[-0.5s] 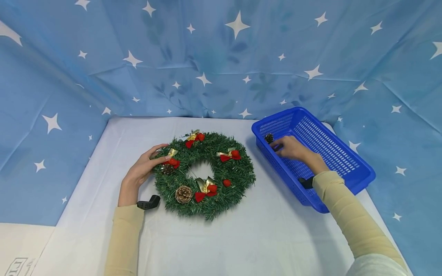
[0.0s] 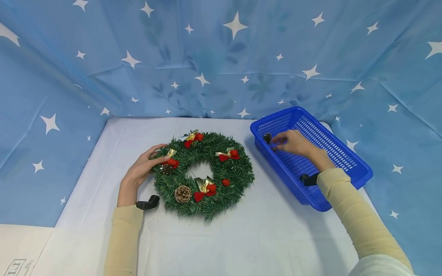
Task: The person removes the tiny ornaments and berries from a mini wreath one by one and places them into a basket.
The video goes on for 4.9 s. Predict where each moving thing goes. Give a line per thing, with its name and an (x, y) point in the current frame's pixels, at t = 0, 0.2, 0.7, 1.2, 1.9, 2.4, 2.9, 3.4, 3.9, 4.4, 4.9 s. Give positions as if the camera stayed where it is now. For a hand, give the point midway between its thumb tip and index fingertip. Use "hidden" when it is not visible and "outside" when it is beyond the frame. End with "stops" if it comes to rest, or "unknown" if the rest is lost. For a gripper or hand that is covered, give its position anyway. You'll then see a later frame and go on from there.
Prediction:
right hand: (277, 146) (278, 144) (278, 141) (274, 140) (264, 149) (253, 156) (240, 165) (222, 175) (207, 184) (193, 193) (185, 197)

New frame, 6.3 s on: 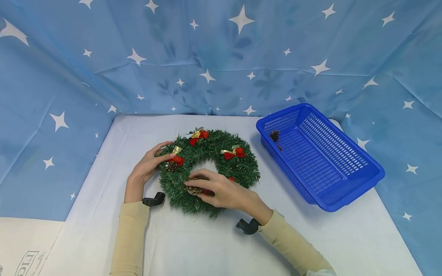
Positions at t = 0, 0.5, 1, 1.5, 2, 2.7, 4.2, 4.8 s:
large gold-tipped pine cone: (194, 188) (204, 183) (214, 177) (223, 171) (232, 165) (245, 156) (270, 136) (279, 133)
right hand: (195, 192) (205, 187) (214, 181) (224, 174) (233, 168) (246, 158) (272, 138) (281, 132)

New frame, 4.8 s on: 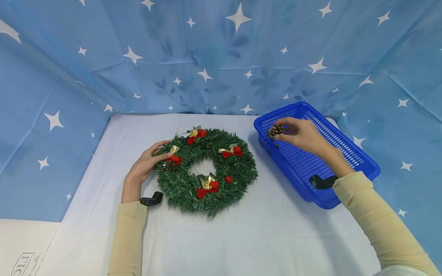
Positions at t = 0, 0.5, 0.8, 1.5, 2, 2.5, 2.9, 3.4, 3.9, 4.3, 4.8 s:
large gold-tipped pine cone: (276, 131) (282, 131) (285, 132) (283, 136) (281, 140) (280, 142) stops
right hand: (279, 131) (283, 131) (286, 131) (285, 136) (285, 139) (283, 141) (285, 140) (283, 135) (271, 127) (258, 124) (243, 127)

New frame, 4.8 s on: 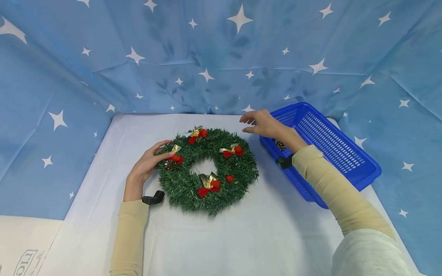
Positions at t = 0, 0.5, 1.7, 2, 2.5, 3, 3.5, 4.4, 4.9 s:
right hand: (245, 127) (227, 133) (190, 154) (182, 159) (174, 165) (172, 165) (170, 168) (172, 171) (174, 169)

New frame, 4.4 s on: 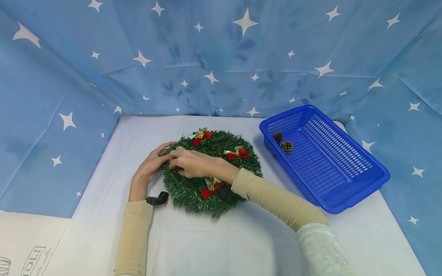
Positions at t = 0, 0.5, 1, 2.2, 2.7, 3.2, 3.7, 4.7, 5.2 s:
small dark pine cone: (178, 167) (179, 166) (183, 163) (198, 152) (208, 149) (217, 146) (226, 144) (246, 139) (259, 137)
right hand: (177, 172) (178, 170) (181, 167) (195, 155) (205, 153) (214, 150) (222, 147) (248, 137) (264, 133)

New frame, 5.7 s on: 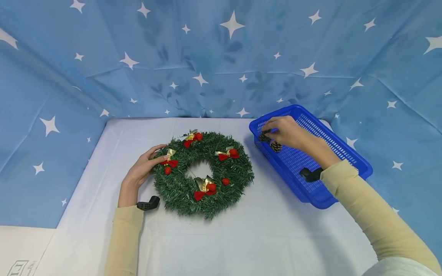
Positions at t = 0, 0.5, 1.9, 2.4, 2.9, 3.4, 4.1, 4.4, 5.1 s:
small dark pine cone: (264, 137) (278, 142) (282, 155) (281, 155) (280, 154) (280, 154) (280, 154) (280, 154) hidden
right hand: (268, 133) (283, 139) (285, 154) (283, 152) (281, 148) (278, 144) (267, 139) (263, 140) (248, 145)

